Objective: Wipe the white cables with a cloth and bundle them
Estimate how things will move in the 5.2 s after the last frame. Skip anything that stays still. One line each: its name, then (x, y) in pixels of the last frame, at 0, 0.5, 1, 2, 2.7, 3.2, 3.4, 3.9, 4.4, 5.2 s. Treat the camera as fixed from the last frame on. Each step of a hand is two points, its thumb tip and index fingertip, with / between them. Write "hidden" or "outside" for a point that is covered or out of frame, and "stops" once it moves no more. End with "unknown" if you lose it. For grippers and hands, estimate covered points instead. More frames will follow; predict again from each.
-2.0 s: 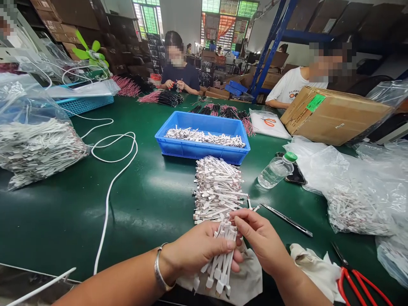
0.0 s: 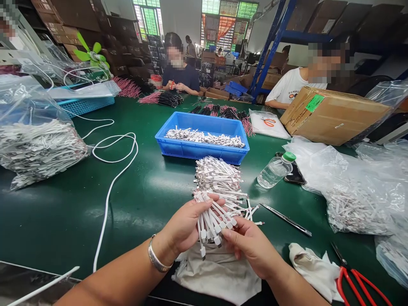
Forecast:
right hand: (224, 230)/(223, 231) (221, 228)/(217, 233) (220, 232)/(216, 239) (231, 232)/(230, 235) (239, 248)/(238, 252) (237, 206)/(227, 224) (232, 217)/(221, 232) (225, 227)/(222, 233) (216, 243)/(213, 246) (211, 255)/(207, 243)

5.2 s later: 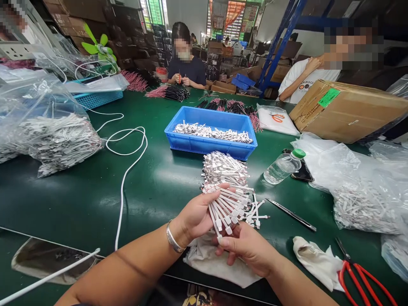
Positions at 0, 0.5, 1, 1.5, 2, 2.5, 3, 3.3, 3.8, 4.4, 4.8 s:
bundle of short white cables: (226, 209) (227, 209) (227, 211) (228, 211) (227, 210) (230, 214) (234, 269) (236, 269) (232, 291) (232, 297) (231, 296)
left hand: (221, 192)/(227, 185) (222, 193)/(228, 185) (222, 195)/(229, 189) (223, 193)/(231, 187) (222, 194)/(229, 188) (228, 197)/(237, 193) outside outside (204, 294)/outside (226, 300)/outside (227, 304)/outside
right hand: (220, 241)/(215, 231) (220, 223)/(213, 232) (222, 225)/(216, 227) (222, 246)/(217, 255) (214, 247)/(216, 258) (219, 271)/(205, 285) (249, 298)/(228, 287) outside/(208, 293) (226, 305)/(207, 301) outside outside

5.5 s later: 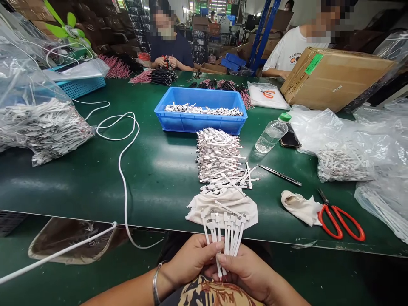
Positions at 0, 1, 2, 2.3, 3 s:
bundle of short white cables: (224, 238) (226, 229) (221, 237) (221, 238) (225, 240)
left hand: (226, 245)/(228, 261) (224, 240)/(236, 252) (224, 241)/(225, 265) (235, 243)/(233, 259) (228, 238)/(229, 260)
right hand: (219, 259)/(207, 248) (232, 251)/(209, 249) (232, 236)/(207, 254) (229, 239)/(208, 257) (231, 254)/(213, 265)

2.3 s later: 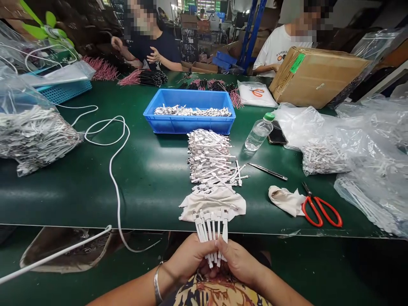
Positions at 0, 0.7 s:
right hand: (219, 236)/(200, 254) (219, 249)/(205, 261)

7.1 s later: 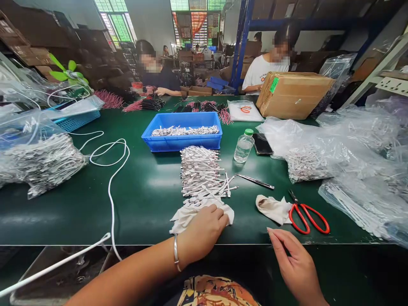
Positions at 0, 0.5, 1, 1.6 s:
left hand: (223, 226)/(225, 225) (219, 227)/(227, 222) (197, 214)/(202, 214) (189, 227)/(197, 223)
right hand: (272, 239)/(267, 232) (270, 238)/(265, 231) (220, 239)/(211, 230) (250, 219)/(249, 210)

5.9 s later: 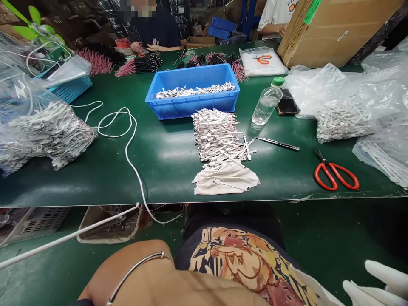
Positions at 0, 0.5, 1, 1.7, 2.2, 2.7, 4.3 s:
white cloth glove: hidden hidden (296, 253) (243, 228) (256, 201) (288, 71) (327, 141)

